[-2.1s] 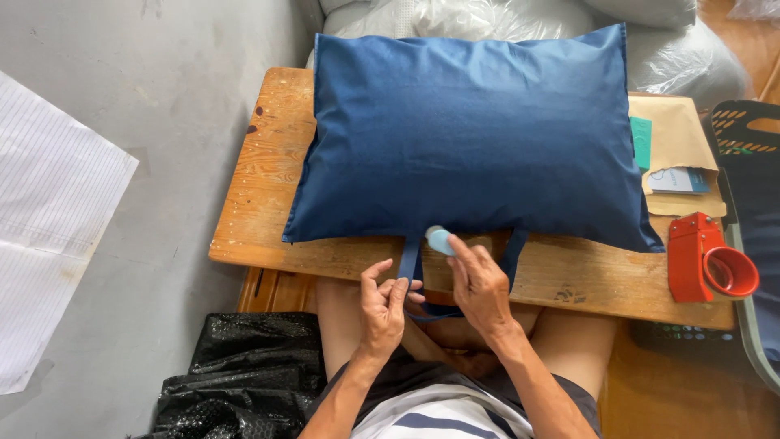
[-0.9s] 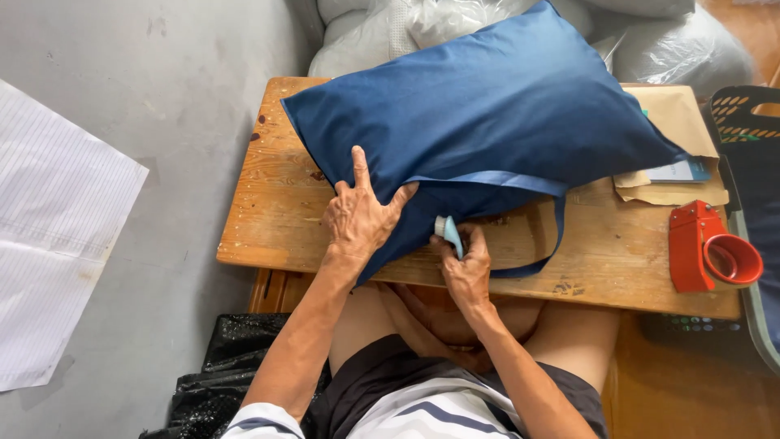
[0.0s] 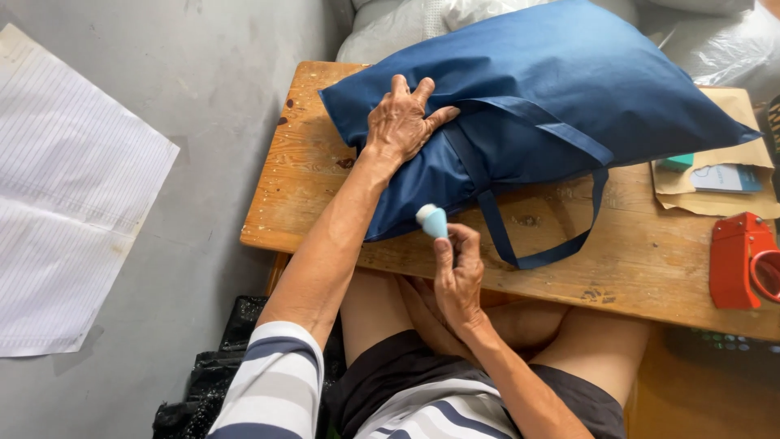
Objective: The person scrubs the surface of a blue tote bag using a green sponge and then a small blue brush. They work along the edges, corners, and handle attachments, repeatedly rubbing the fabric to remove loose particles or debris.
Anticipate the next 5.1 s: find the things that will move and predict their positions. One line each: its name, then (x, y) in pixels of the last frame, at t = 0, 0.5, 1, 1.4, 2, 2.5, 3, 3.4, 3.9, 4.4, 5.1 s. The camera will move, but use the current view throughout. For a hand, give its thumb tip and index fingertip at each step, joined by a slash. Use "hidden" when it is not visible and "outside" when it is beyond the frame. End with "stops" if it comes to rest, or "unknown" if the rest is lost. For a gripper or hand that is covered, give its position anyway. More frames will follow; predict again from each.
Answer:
small light blue brush: (436, 226) (445, 188) (445, 148) (453, 144) (391, 247) (398, 233) (443, 215) (444, 219) (406, 245) (416, 232) (403, 233)
left hand: (455, 110)/(429, 89) (455, 116)/(425, 97) (388, 221)/(362, 224) (378, 203)/(374, 222) (377, 194)/(376, 214) (373, 198)/(378, 219) (370, 196)/(372, 196) (375, 218)/(380, 208) (383, 227)/(377, 215) (395, 245)/(392, 231) (387, 223)/(390, 224)
right hand: (442, 243)/(447, 230) (448, 207)/(458, 194) (449, 159)/(454, 145) (458, 154)/(462, 139) (396, 260)/(399, 239) (403, 243)/(405, 226) (443, 224)/(449, 218) (446, 227)/(449, 228) (400, 249)/(400, 255) (411, 241)/(408, 246) (411, 239)/(407, 217)

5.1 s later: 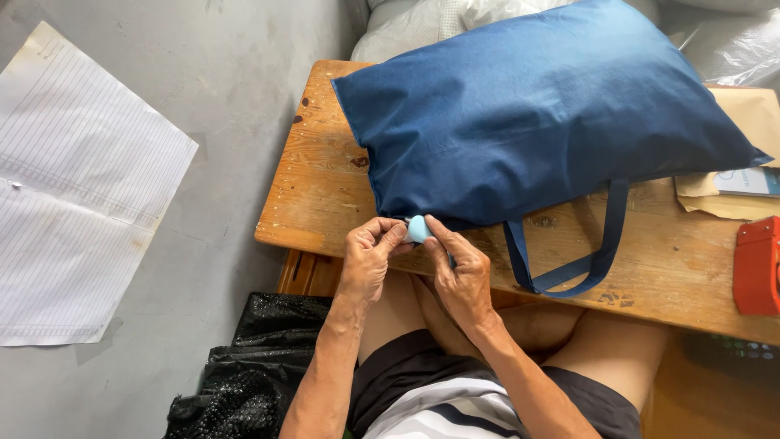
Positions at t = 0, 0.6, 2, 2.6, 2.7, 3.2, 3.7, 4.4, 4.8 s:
small light blue brush: (422, 232) (419, 243) (414, 237) (441, 235) (451, 239) (493, 195) (397, 261) (477, 218) (502, 209)
left hand: (404, 222)/(407, 223) (399, 222)/(401, 225) (399, 224)/(402, 227) (398, 226)/(401, 231) (395, 223)/(397, 232) (393, 240)/(419, 213) (394, 226)/(411, 209) (395, 224)/(409, 206) (421, 224)/(407, 201)
right hand: (429, 238)/(425, 216) (428, 252)/(424, 230) (421, 249)/(419, 225) (441, 243)/(451, 213) (457, 252)/(464, 224) (498, 204)/(494, 198) (408, 270)/(400, 265) (481, 234)/(479, 235) (503, 221)/(504, 226)

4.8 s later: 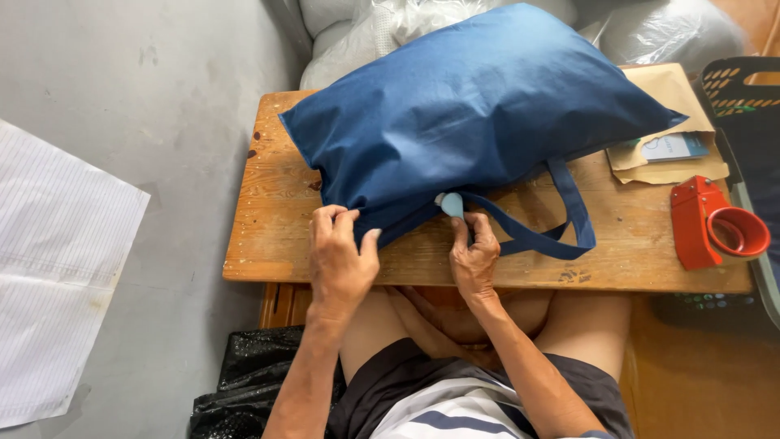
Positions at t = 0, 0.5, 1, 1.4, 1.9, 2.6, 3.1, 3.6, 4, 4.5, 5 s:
blue tote bag: (470, 117) (477, 113) (485, 101) (484, 101) (480, 100) (485, 101) (484, 101) (482, 101) (480, 101) (476, 106) (471, 104)
small light blue brush: (453, 207) (452, 199) (450, 190) (433, 191) (434, 196) (450, 174) (437, 197) (443, 178) (440, 181) (407, 291) (404, 245)
left hand: (375, 233)/(358, 213) (470, 201)/(466, 196) (445, 139)/(436, 144) (440, 137)/(434, 146) (440, 138)/(435, 151) (440, 137)/(433, 150) (440, 138)/(435, 151) (441, 139)/(435, 153) stops
right hand: (457, 219)/(459, 223) (459, 214)/(460, 209) (443, 203)/(445, 205) (428, 205)/(428, 207) (436, 208)/(433, 211) (458, 187)/(451, 195) (440, 215)/(440, 215) (449, 188)/(446, 192) (453, 189)/(448, 200) (419, 302)/(414, 297) (423, 268)/(431, 263)

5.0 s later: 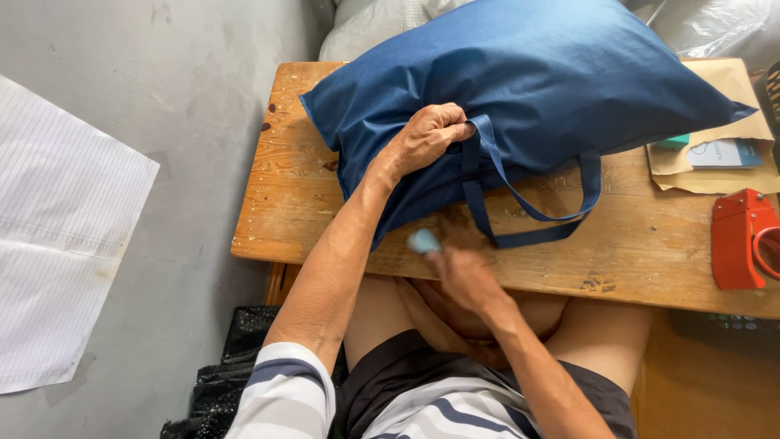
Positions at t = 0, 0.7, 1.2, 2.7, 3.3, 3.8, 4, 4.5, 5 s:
blue tote bag: (512, 93) (511, 92) (507, 96) (510, 78) (504, 75) (506, 81) (508, 82) (500, 84) (492, 86)
small light blue brush: (425, 243) (364, 282) (568, 241) (626, 248) stops
green sponge: (673, 141) (673, 141) (673, 141) (440, 243) (397, 214) (293, 243) (267, 341) (443, 342) (715, 130)
left hand: (468, 130)/(460, 145) (466, 132)/(456, 145) (467, 131)/(461, 144) (468, 90)/(443, 102) (470, 83)/(443, 98) (470, 88)/(446, 102) (468, 92)/(441, 105) (464, 96)/(446, 111) (459, 104)/(450, 115)
right hand: (440, 264)/(448, 260) (354, 287)/(357, 281) (576, 254)/(571, 257) (452, 268)/(452, 241) (392, 222)/(402, 210) (371, 226)/(371, 217) (351, 293)/(345, 269) (474, 353)/(443, 337) (708, 144)/(726, 126)

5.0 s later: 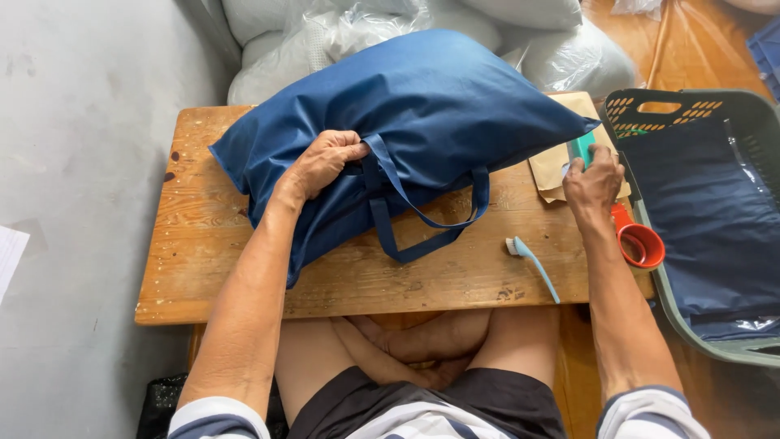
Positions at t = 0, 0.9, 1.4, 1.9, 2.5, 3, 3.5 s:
blue tote bag: (397, 128) (411, 131) (415, 127) (414, 130) (435, 136) (423, 127) (427, 126)
small light blue brush: (531, 260) (376, 227) (385, 204) (450, 185) (455, 185) (478, 174) (470, 175)
left hand: (370, 146)/(363, 157) (375, 148)/(367, 161) (372, 149)/(366, 160) (381, 159)/(381, 149) (431, 80)/(440, 89) (373, 56)/(393, 105) (400, 51)/(398, 103)
right hand: (581, 163)/(591, 147) (393, 241)/(385, 217) (389, 218)/(391, 203) (449, 191)/(456, 176) (454, 192)/(458, 178) (475, 184)/(482, 172) (470, 188)/(473, 176)

